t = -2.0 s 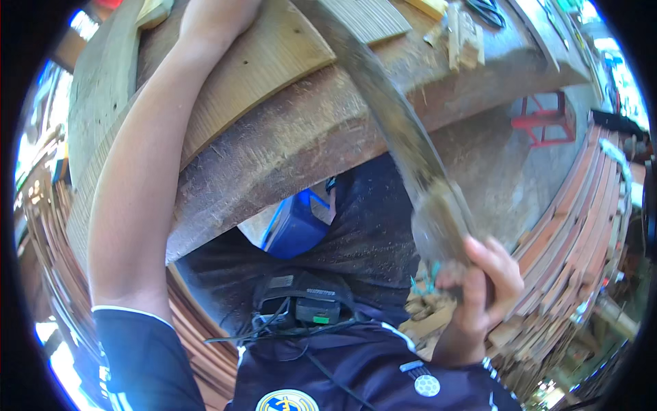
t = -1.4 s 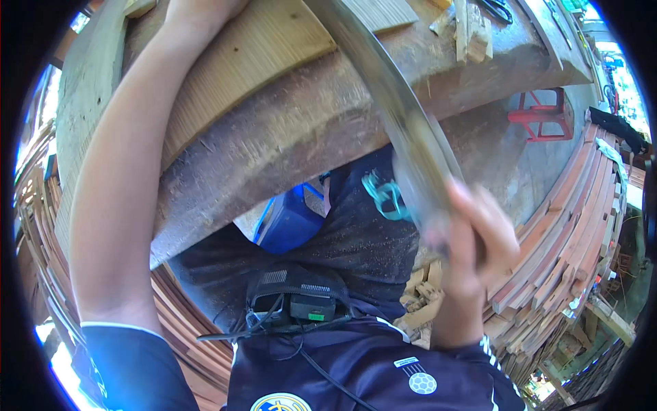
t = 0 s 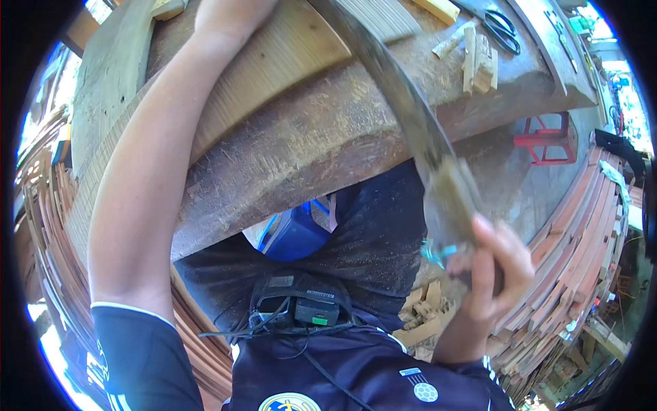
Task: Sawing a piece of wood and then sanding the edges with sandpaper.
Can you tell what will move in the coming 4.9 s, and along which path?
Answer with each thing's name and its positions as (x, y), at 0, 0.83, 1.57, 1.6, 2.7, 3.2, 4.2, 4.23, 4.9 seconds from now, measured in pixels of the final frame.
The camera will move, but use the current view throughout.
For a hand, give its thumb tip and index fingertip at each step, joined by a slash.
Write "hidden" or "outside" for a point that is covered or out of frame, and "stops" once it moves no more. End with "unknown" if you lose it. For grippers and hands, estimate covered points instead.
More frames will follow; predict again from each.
hand saw with wooden handle: (411, 113) (375, 97) (375, 70) (374, 72) (362, 68) (360, 77) (322, 78) (316, 77) (313, 95)
wide wooden plank with saw cut: (221, 103) (207, 120) (209, 117) (209, 117) (214, 110) (214, 113) (175, 141) (177, 140) (192, 130)
left hand: outside outside (292, 16)/(264, 9) (292, 33)/(268, 13) (286, 62)/(284, 37) (287, 62)/(284, 39) (235, 93)/(224, 62) (236, 90)/(224, 61) (222, 14)/(217, 32)
right hand: (475, 236)/(474, 205) (433, 193)/(426, 157) (447, 181)/(437, 144) (445, 185)/(436, 146) (450, 222)/(436, 162) (453, 221)/(435, 168) (435, 226)/(418, 157) (431, 226)/(414, 156) (381, 242)/(388, 169)

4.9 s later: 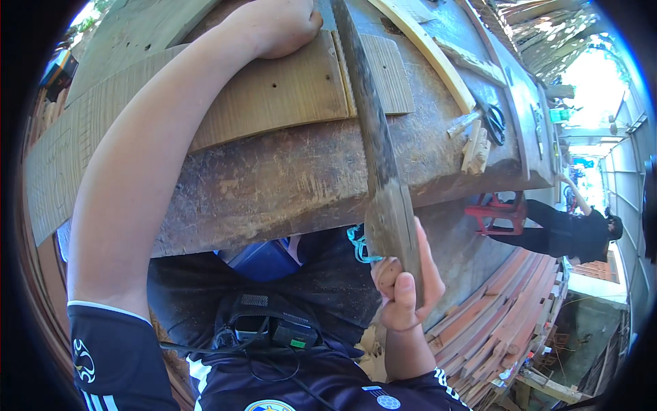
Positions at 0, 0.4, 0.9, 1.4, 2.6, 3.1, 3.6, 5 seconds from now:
hand saw with wooden handle: (376, 139) (374, 117) (400, 126) (380, 90) (385, 123) (399, 143) (404, 122) (419, 134)
wide wooden plank with saw cut: (221, 113) (152, 95) (197, 98) (194, 94) (189, 99) (194, 102) (189, 99) (204, 89)
left hand: (314, 20)/(292, 33) (324, 21)/(307, 29) (337, 35)/(337, 39) (332, 34)/(330, 39) (322, 29)/(319, 36) (333, 32)/(332, 39) (323, 16)/(320, 24) (356, 29)/(355, 34)
right hand: (405, 270)/(412, 215) (421, 256)/(422, 199) (444, 227)/(436, 195) (429, 200)/(423, 175) (425, 241)/(420, 205) (433, 260)/(433, 223) (451, 241)/(440, 202) (456, 251)/(452, 214)

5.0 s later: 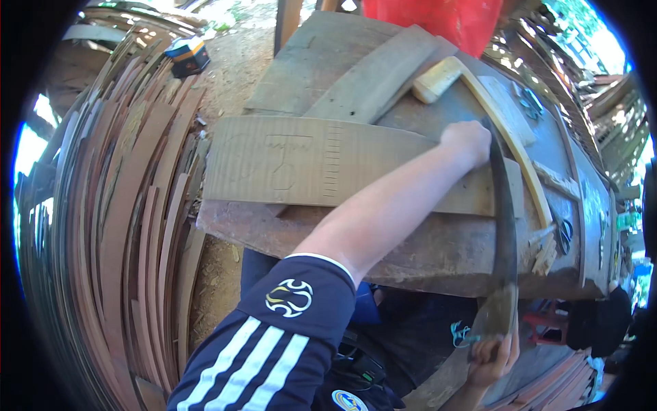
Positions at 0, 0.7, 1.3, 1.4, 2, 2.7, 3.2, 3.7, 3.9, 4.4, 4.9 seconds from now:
hand saw with wooden handle: (506, 241) (510, 235) (497, 198) (500, 218) (500, 201) (507, 242) (502, 241) (487, 230) (495, 233) (495, 246) (501, 256)
left hand: (480, 152)/(477, 153) (483, 152)/(478, 154) (472, 150)/(466, 151) (474, 150)/(468, 151) (476, 144)/(465, 148) (472, 132)/(461, 138) (472, 132)/(460, 139) (471, 136)/(462, 140) (474, 135)/(463, 140) (466, 137)/(464, 140) (471, 140)/(468, 144)
right hand: (510, 329)/(513, 303) (516, 321)/(516, 294) (509, 280)/(511, 256) (509, 296)/(512, 269) (507, 289)/(511, 263) (510, 331)/(512, 303) (520, 331)/(511, 310) (465, 334)/(488, 310) (486, 334)/(495, 306) (493, 348)/(502, 318) (497, 354)/(502, 324)

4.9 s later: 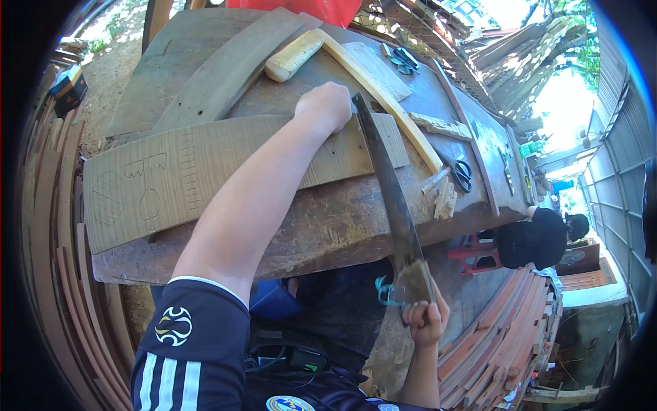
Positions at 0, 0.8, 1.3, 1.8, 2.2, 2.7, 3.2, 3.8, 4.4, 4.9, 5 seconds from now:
hand saw with wooden handle: (397, 211) (383, 169) (384, 197) (394, 210) (386, 202) (394, 190) (382, 170) (404, 207) (385, 206) (393, 215) (396, 220)
wide wooden plank with saw cut: (226, 154) (225, 161) (240, 149) (244, 141) (277, 147) (223, 141) (219, 139) (222, 127) (257, 145) (263, 151) (234, 119)
left hand: (337, 105)/(335, 110) (338, 111)/(335, 115) (334, 108)/(330, 113) (339, 103)/(331, 109) (326, 85)/(310, 93) (339, 89)/(322, 99) (327, 95)/(325, 99) (338, 88)/(330, 92) (326, 77)/(314, 82) (335, 82)/(316, 88) (339, 86)/(320, 93)
right hand: (431, 303)/(423, 274) (418, 261)/(414, 234) (422, 285)/(417, 256) (422, 293)/(421, 264) (426, 284)/(421, 258) (436, 268)/(424, 241) (425, 254)/(417, 227) (446, 296)/(436, 268) (430, 300)/(421, 272) (439, 312)/(429, 285) (436, 321)/(427, 293)

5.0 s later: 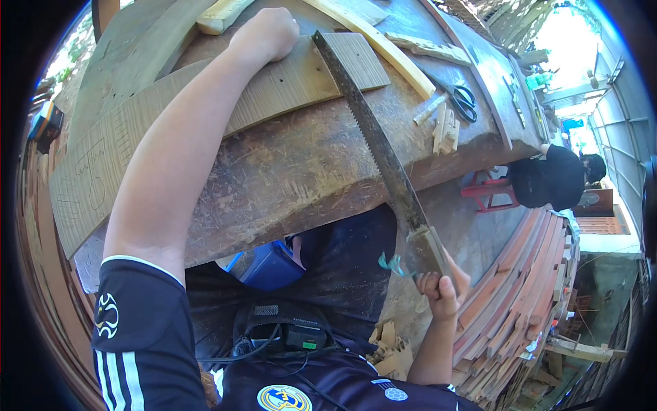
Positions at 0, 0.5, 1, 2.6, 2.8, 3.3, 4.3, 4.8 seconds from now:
hand saw with wooden handle: (386, 159) (356, 100) (359, 117) (373, 141) (363, 116) (369, 150) (391, 171) (387, 161)
wide wooden plank with saw cut: (185, 87) (185, 98) (235, 106) (225, 110) (228, 116) (226, 115) (223, 98) (224, 96)
left hand: (293, 21)/(275, 34) (289, 24)/(274, 38) (279, 24)/(268, 37) (293, 25)/(275, 41) (298, 24)/(281, 40) (300, 26)/(281, 38) (285, 17)/(264, 29) (277, 14)/(257, 28)
right hand: (445, 281)/(433, 245) (409, 183)/(400, 152) (407, 211)/(403, 178) (415, 225)/(407, 191) (413, 210)/(408, 176) (421, 257)/(415, 222) (442, 270)/(427, 236) (457, 249)/(430, 225)

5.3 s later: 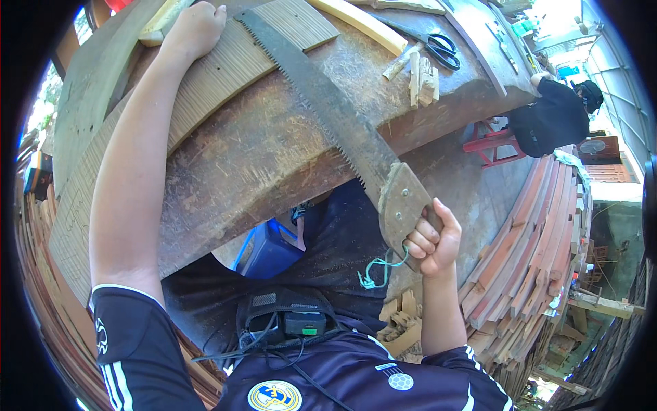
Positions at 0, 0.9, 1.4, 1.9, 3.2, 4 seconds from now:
hand saw with wooden handle: (344, 125) (365, 81) (412, 80) (474, 123) (358, 69) (251, 123)
wide wooden plank with saw cut: (195, 98) (199, 97) (198, 88) (216, 71) (138, 140) (114, 219)
left hand: (221, 6)/(204, 24) (244, 7)/(207, 31) (246, 3)/(207, 32) (246, 2)/(207, 30) (181, 76)/(164, 28) (149, 138)/(116, 115)
right hand: (441, 201)/(431, 210) (389, 216)/(393, 181) (397, 212)/(383, 223) (399, 227)/(384, 247) (416, 209)/(408, 150) (364, 283)/(357, 203)

